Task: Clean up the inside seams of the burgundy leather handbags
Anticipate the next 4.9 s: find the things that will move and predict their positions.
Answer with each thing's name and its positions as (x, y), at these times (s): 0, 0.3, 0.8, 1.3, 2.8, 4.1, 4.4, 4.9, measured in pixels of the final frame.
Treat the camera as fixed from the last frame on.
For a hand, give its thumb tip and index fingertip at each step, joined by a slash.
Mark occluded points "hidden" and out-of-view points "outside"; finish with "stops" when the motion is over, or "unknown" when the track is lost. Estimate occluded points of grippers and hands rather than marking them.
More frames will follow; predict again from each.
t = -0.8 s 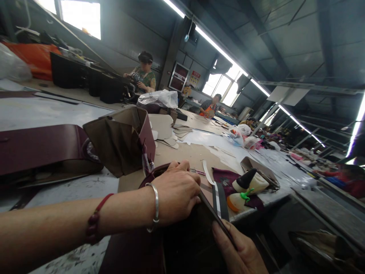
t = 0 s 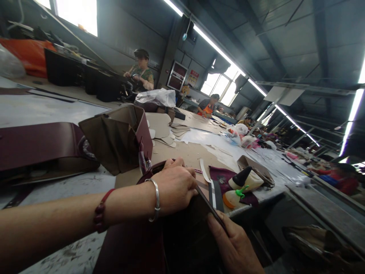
burgundy leather handbag with brown lining: (168, 236) (168, 235) (160, 235) (155, 217) (157, 208) (154, 203) (153, 197) (161, 199)
left hand: (197, 191)/(190, 196) (197, 191)/(189, 196) (195, 190)/(187, 195) (177, 172)/(165, 175) (177, 168)/(167, 172) (167, 159)/(159, 164) (166, 159)/(157, 164) (162, 175)/(156, 173)
right hand: (210, 217)/(201, 220) (209, 217)/(204, 228) (200, 207)/(196, 199) (196, 197)/(196, 209) (182, 173)/(181, 180) (179, 173)/(171, 171) (170, 162)/(172, 172) (175, 161)/(175, 171)

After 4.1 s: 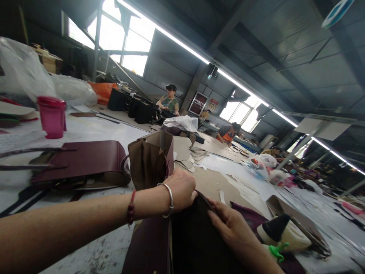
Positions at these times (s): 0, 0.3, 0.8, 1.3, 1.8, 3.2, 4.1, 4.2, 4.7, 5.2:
burgundy leather handbag with brown lining: (182, 240) (181, 232) (190, 237) (186, 246) (171, 244) (172, 235) (169, 230) (169, 230) (170, 229) (172, 233)
left hand: (196, 192)/(187, 194) (195, 191)/(186, 194) (195, 210)/(186, 205) (158, 242)/(168, 201) (172, 207)/(175, 210) (161, 202)/(164, 195) (163, 195)/(163, 194) (163, 196)/(163, 194) (163, 197)/(164, 195) (164, 201)/(163, 200)
right hand: (208, 210)/(200, 205) (199, 195)/(199, 205) (204, 195)/(202, 205) (214, 201)/(210, 209) (212, 218)/(206, 211) (189, 200)/(189, 208) (189, 194)/(190, 201) (189, 194)/(190, 201) (190, 193)/(190, 200) (192, 195)/(191, 190)

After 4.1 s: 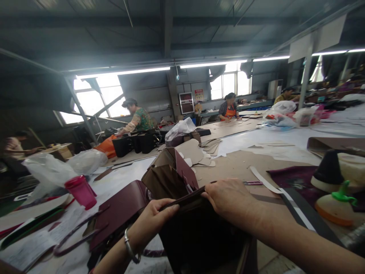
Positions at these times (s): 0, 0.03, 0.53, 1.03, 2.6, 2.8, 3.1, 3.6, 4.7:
burgundy leather handbag with brown lining: (202, 236) (203, 236) (203, 234) (207, 237) hidden (226, 244) (223, 245) (221, 238) (229, 237)
right hand: (205, 193)/(211, 198) (205, 193)/(211, 198) (205, 191)/(211, 197) (208, 193)/(207, 188) unknown

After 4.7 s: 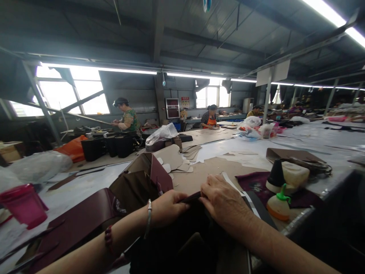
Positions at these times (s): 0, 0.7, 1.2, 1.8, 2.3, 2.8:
burgundy leather handbag with brown lining: (188, 240) (193, 237) (194, 242) (192, 241) (207, 219) (212, 221)
left hand: (193, 209)/(197, 211) (196, 212)/(205, 201) (197, 205)/(199, 210) (197, 204)/(205, 202) (250, 213)/(257, 215) (212, 200)/(215, 204)
right hand: (204, 196)/(203, 198) (204, 193)/(204, 190) (204, 207)/(204, 201) (211, 210)/(216, 220) (206, 216)/(211, 217) (222, 219)/(227, 219)

